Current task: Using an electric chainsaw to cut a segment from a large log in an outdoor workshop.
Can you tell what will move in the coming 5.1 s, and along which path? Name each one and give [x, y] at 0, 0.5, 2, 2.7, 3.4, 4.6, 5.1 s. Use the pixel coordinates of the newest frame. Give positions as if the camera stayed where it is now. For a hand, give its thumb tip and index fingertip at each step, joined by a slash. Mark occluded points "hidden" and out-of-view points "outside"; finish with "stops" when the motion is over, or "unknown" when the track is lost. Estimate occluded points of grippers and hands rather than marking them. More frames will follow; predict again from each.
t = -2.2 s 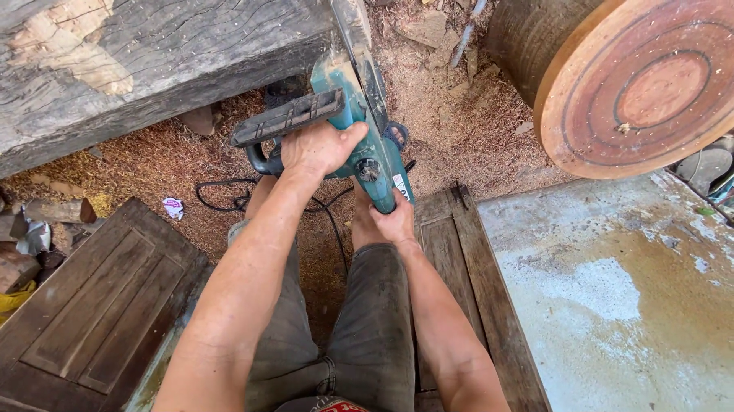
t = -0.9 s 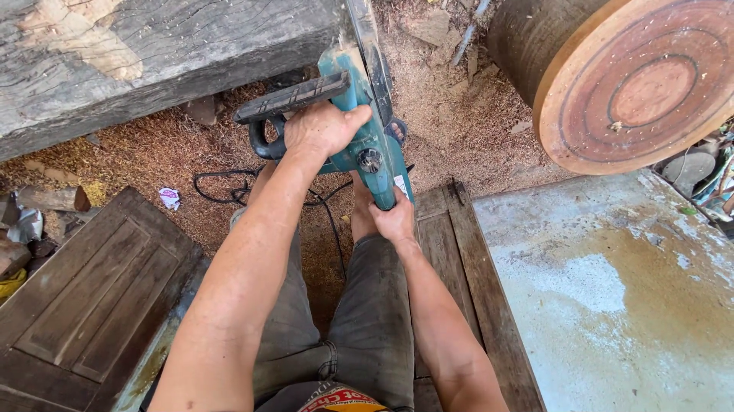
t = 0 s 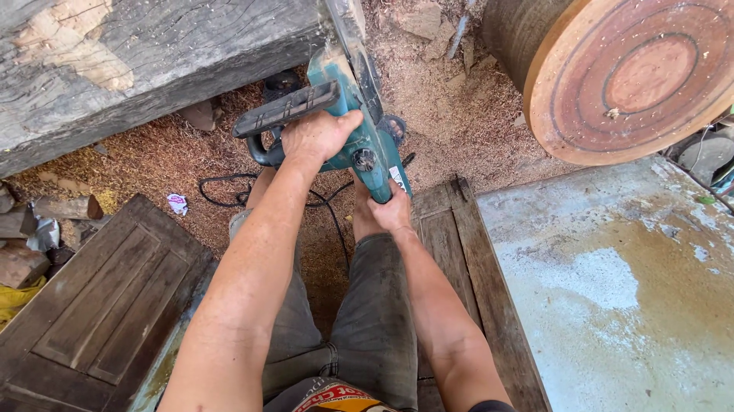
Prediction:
teal electric chainsaw: [352, 122] [351, 126] [351, 138] [351, 137] [350, 139] [368, 137] [368, 132]
left hand: [360, 118]/[328, 109] [362, 126]/[329, 118] [373, 143]/[344, 132] [369, 142]/[336, 132] [364, 142]/[334, 134] [346, 161]/[337, 144] [342, 160]/[338, 153]
right hand: [370, 198]/[379, 181] [370, 201]/[378, 185] [370, 192]/[378, 178] [370, 185]/[376, 171] [370, 185]/[380, 170] [383, 207]/[388, 186] [387, 208]/[392, 190]

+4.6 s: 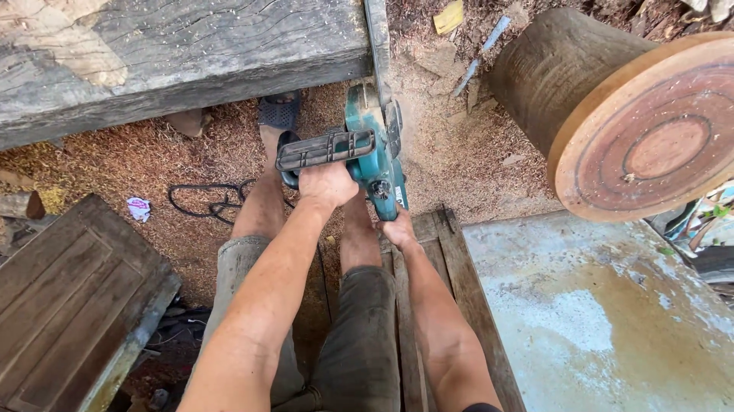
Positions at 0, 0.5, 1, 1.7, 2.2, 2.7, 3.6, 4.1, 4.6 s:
teal electric chainsaw: [369, 153] [371, 149] [373, 148] [375, 148] [375, 147] [374, 145] [368, 144] [374, 135] [380, 135]
left hand: [348, 178]/[339, 158] [345, 177]/[339, 168] [348, 176]/[339, 162] [346, 174]/[340, 166] [348, 171]/[341, 163] [346, 169]/[340, 155] [340, 156]/[341, 143] [361, 356]/[376, 287] [367, 363]/[396, 302]
right hand: [374, 226]/[380, 204] [379, 228]/[385, 209] [381, 230]/[387, 214] [380, 231]/[389, 221] [375, 228]/[393, 215] [377, 229]/[391, 215] [387, 226]/[388, 210] [388, 222]/[392, 211] [391, 224]/[393, 218]

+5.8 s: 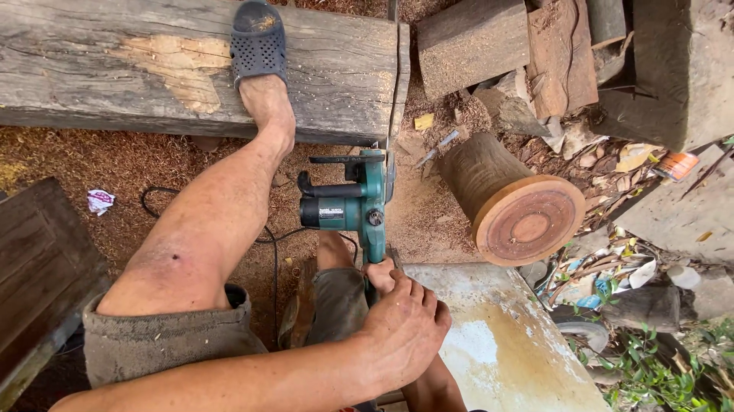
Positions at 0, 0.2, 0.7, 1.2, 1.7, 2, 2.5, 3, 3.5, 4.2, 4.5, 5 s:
teal electric chainsaw: [370, 195] [369, 196] [365, 200] [366, 200] [366, 204] [361, 208] [343, 213] [334, 210] [334, 211] [337, 212] [332, 210] [329, 205]
left hand: [422, 337]/[431, 300] [428, 336]/[436, 301] [430, 336]/[436, 300] [429, 331]/[435, 295] [378, 201]/[329, 173] [381, 202]/[349, 200] [362, 208]/[336, 200] [351, 206]/[321, 202] [354, 207]/[325, 205] [355, 206]/[327, 202] [349, 205]/[320, 202] [348, 201]/[317, 196]
right hand: [385, 279]/[392, 269] [383, 275]/[393, 265] [379, 284]/[397, 273] [379, 278]/[397, 269] [354, 263]/[371, 265] [348, 273]/[357, 267] [333, 265]/[339, 253] [327, 258]/[332, 245] [328, 255]/[334, 242] [328, 270]/[333, 257] [325, 260]/[328, 249] [326, 252]/[332, 238]

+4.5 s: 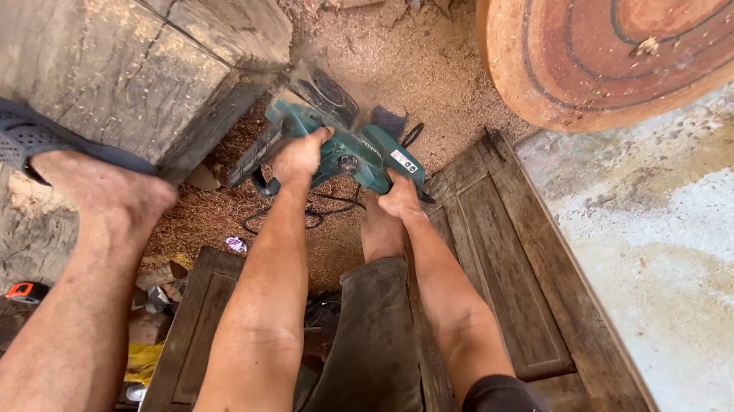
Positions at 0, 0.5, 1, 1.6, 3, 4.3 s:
right hand: [381, 193]/[381, 175] [376, 183]/[377, 161] [377, 190]/[381, 166] [381, 201]/[390, 174] [387, 209]/[395, 184] [397, 214]/[401, 190]

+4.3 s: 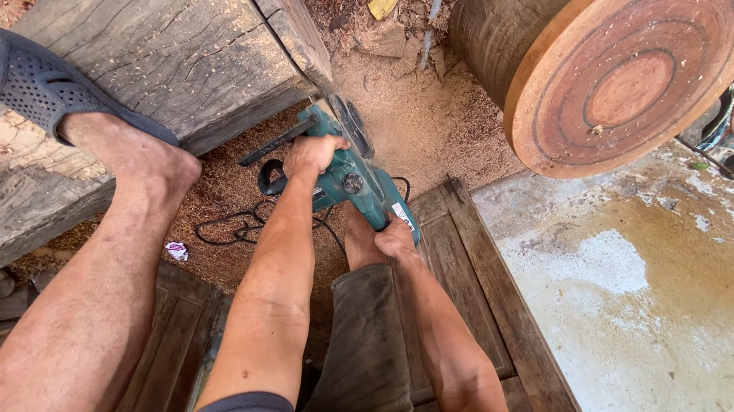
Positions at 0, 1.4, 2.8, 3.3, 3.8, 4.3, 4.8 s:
teal electric chainsaw: [343, 162] [331, 150] [334, 146] stops
left hand: [347, 144]/[325, 158] [335, 142]/[301, 148] [338, 132]/[312, 144] [340, 132]/[320, 145] [342, 130]/[324, 143] [342, 131]/[324, 140] [341, 130]/[321, 136]
right hand: [380, 234]/[384, 214] [357, 202]/[362, 175] [356, 197]/[364, 180] [361, 203]/[369, 186] [365, 209]/[370, 189] [365, 215]/[370, 190] [361, 210]/[365, 186]

